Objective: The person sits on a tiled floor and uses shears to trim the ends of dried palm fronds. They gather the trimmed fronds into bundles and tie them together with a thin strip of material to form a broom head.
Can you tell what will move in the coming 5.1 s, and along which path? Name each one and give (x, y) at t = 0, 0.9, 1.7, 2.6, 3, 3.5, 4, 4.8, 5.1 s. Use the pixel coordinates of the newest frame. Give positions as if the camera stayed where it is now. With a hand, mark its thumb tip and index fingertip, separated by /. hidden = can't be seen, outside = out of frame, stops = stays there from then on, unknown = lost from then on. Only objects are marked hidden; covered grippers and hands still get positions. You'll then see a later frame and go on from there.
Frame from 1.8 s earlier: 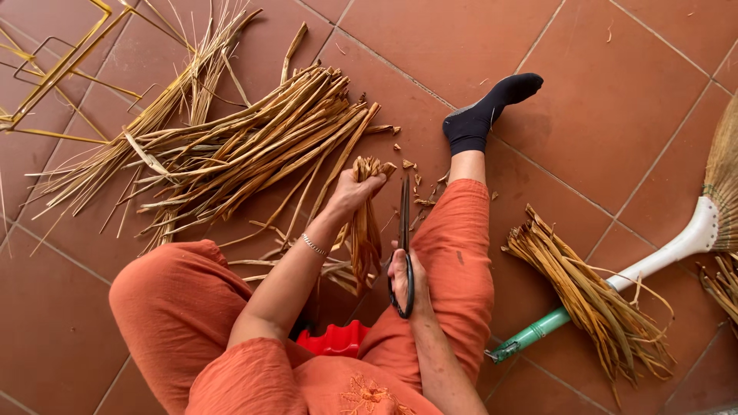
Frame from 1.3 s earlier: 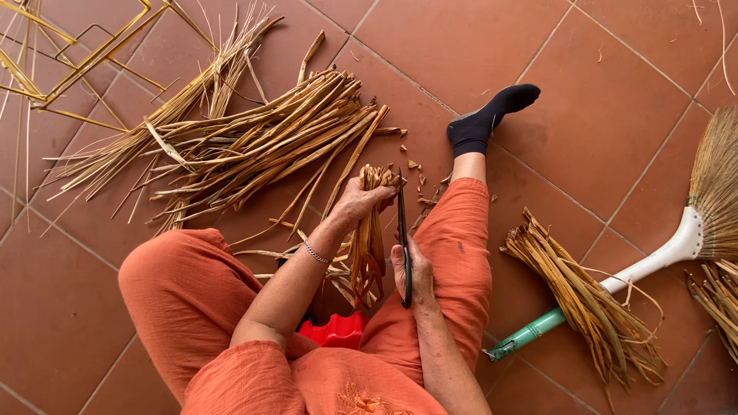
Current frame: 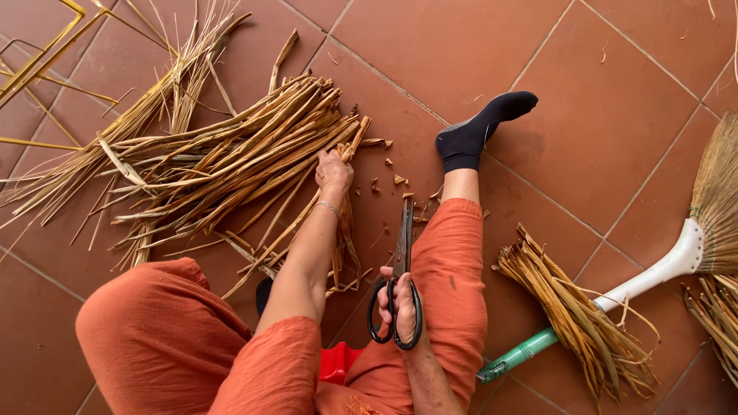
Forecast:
black-handled metal shears: (401, 274) (415, 296) (413, 291) (483, 265) (518, 323) (529, 321) (466, 316) hidden hidden
thick bundle of dried fronds: (344, 219) (343, 312) (338, 289) (320, 324) (327, 352) (341, 352) (345, 357) (329, 331) (367, 366)
left hand: (349, 162)/(342, 155) (377, 270)/(373, 267) (355, 241)/(355, 234) (371, 295)/(374, 291) (381, 317)/(376, 309) (390, 323)/(393, 318) (396, 332)/(395, 325) (392, 330)/(393, 323) (404, 348)/(403, 342)
right hand: (410, 275)/(382, 270) (410, 308)/(403, 282) (409, 299)/(395, 284) (442, 270)/(461, 248) (471, 326)/(494, 305) (497, 326)/(521, 314) (470, 333)/(476, 319) (439, 363)/(436, 354) (441, 342)/(443, 336)

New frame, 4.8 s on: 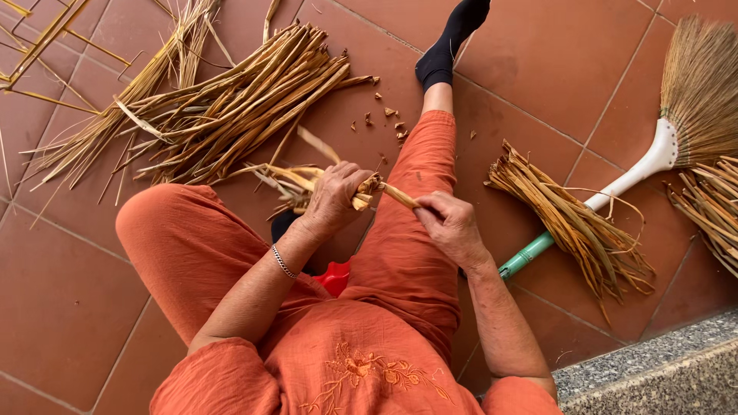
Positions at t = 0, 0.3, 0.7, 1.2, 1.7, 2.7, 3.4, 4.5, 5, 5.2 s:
thick bundle of dried fronds: (317, 187) (353, 221) (342, 221) (349, 222) (358, 226) (361, 222) (358, 222) (279, 176) (275, 151) (297, 141)
left hand: (373, 189)/(373, 180) (384, 200)/(383, 197) (381, 194)/(376, 189) (383, 195)/(383, 190) (390, 203)/(388, 201) (389, 191)/(395, 177) (388, 188)/(397, 178) (226, 52)/(253, 73) (173, 37)/(200, 50) (176, 32)/(204, 44)
right hand: (416, 210)/(413, 203) (416, 194)/(418, 187) (414, 203)/(410, 199) (409, 202)/(410, 196) (408, 200)/(411, 200) (435, 185)/(431, 179) (404, 187)/(403, 179) (321, 230)/(317, 218) (364, 235)/(359, 225) (391, 229)/(385, 221)

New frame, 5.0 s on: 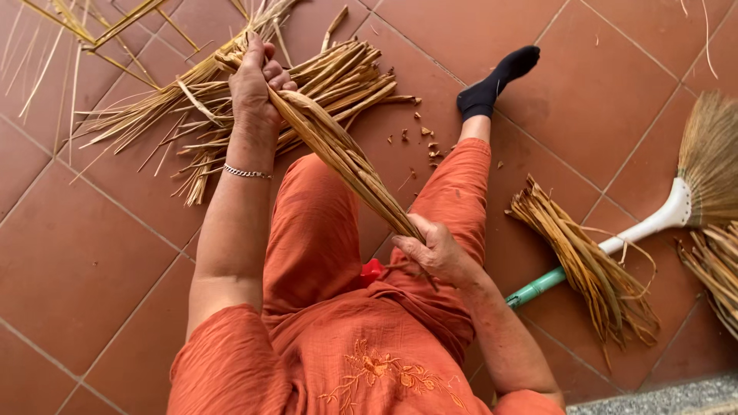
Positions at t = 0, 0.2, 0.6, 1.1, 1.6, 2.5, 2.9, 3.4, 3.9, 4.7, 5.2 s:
thick bundle of dried fronds: (334, 148) (351, 143) (353, 137) (351, 136) (399, 194) (579, 256) (570, 258) stops
thin bunch of dried fronds: hidden hidden hidden hidden hidden hidden hidden hidden hidden (315, 134) (349, 148)
left hand: (247, 33)/(269, 48) (247, 29)/(269, 43) (215, 42)/(236, 53) (233, 43)/(250, 55) (260, 91)/(254, 131) (492, 177)/(487, 165) (424, 156)/(422, 145) (426, 157)/(423, 148) (395, 156)/(391, 151) (330, 139)/(325, 129) (362, 140)/(361, 143)
right hand: (398, 240)/(393, 230) (425, 237)/(418, 229) (483, 239)/(475, 243) (506, 247)/(511, 237) (362, 223)/(436, 130) (599, 264)/(599, 250) (570, 271)/(582, 248) (527, 247)/(554, 206) (523, 247)/(550, 203) (468, 220)/(472, 226) (468, 247)/(477, 248)

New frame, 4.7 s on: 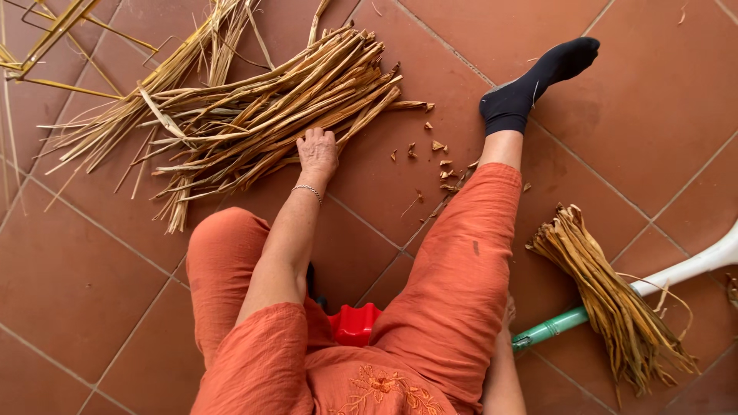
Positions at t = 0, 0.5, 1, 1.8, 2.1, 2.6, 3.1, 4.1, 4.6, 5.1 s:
black-handled metal shears: hidden hidden (491, 334) (410, 335) (407, 325) (404, 322) (403, 306) (432, 256) (436, 254) (404, 294)
thin bunch of dried fronds: (317, 144) (353, 183) (350, 264) (346, 301) (346, 296) (344, 293) (347, 277) (350, 207) (381, 303) (370, 296)
left hand: (335, 149)/(330, 138) (369, 176)/(369, 175) (392, 258)/(398, 246) (384, 286)/(392, 275) (382, 283)/(388, 274) (381, 279)/(390, 264) (380, 260)/(386, 254) (364, 196)/(370, 193) (393, 308)/(398, 301) (383, 249)/(388, 246)
right hand: (490, 267)/(494, 268) (486, 295)/(497, 292) (487, 318)/(501, 306) (406, 368)/(395, 318) (398, 356)/(396, 307) (398, 355)/(397, 305) (402, 330)/(393, 306) (415, 260)/(414, 248) (406, 267)/(419, 245) (379, 318)/(389, 294)

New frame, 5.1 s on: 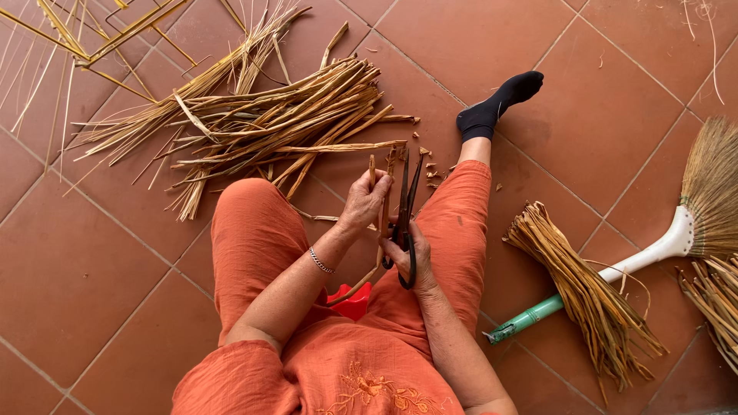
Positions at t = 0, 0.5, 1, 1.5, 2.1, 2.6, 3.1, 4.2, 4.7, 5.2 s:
black-handled metal shears: (404, 221) (402, 226) (418, 217) (425, 199) (422, 200) (410, 214) (407, 213) (412, 202) (412, 198) (408, 212)
thin bunch of dried fronds: (376, 219) (359, 216) (361, 208) (352, 192) (380, 176) (379, 194) (377, 194) (332, 165) (358, 168) (366, 201)
left hand: (388, 175)/(391, 177) (379, 176)/(381, 180) (373, 172)/(376, 177) (376, 147)/(375, 147) (400, 146)/(401, 144) (400, 160)/(400, 167) (396, 160)/(397, 170) (341, 124)/(341, 123) (371, 128)/(374, 130) (374, 160)/(378, 167)
right hand: (384, 238)/(392, 220) (402, 232)/(393, 219) (426, 218)/(405, 218) (442, 195)/(410, 198) (424, 200)/(409, 200) (405, 217)/(406, 206) (404, 217)/(402, 216) (422, 198)/(399, 205) (417, 199)/(400, 199) (407, 216)/(403, 202)

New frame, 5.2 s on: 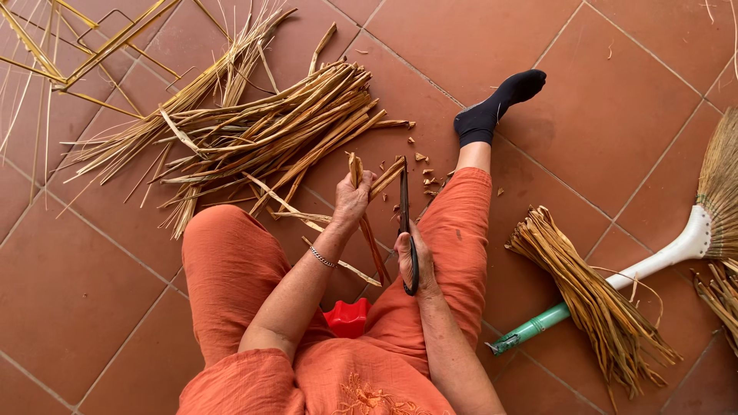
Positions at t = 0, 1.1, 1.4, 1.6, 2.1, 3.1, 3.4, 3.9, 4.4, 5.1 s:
thin bunch of dried fronds: (363, 214) (372, 220) (367, 217) (369, 219) (332, 194) (355, 194) (365, 219) stops
left hand: (369, 172)/(375, 178) (386, 183)/(388, 190) (384, 183)/(385, 191) (385, 186)/(386, 193) (347, 158)/(338, 156) (379, 162)/(380, 161) (388, 188)/(386, 178) (385, 182)/(388, 189) stops
right hand: (405, 233)/(402, 215) (394, 240)/(398, 231) (396, 238)/(394, 227) (398, 235)/(394, 229) (412, 222)/(396, 225) (407, 221)/(396, 216) (404, 230)/(401, 218) (403, 237)/(395, 227) stops

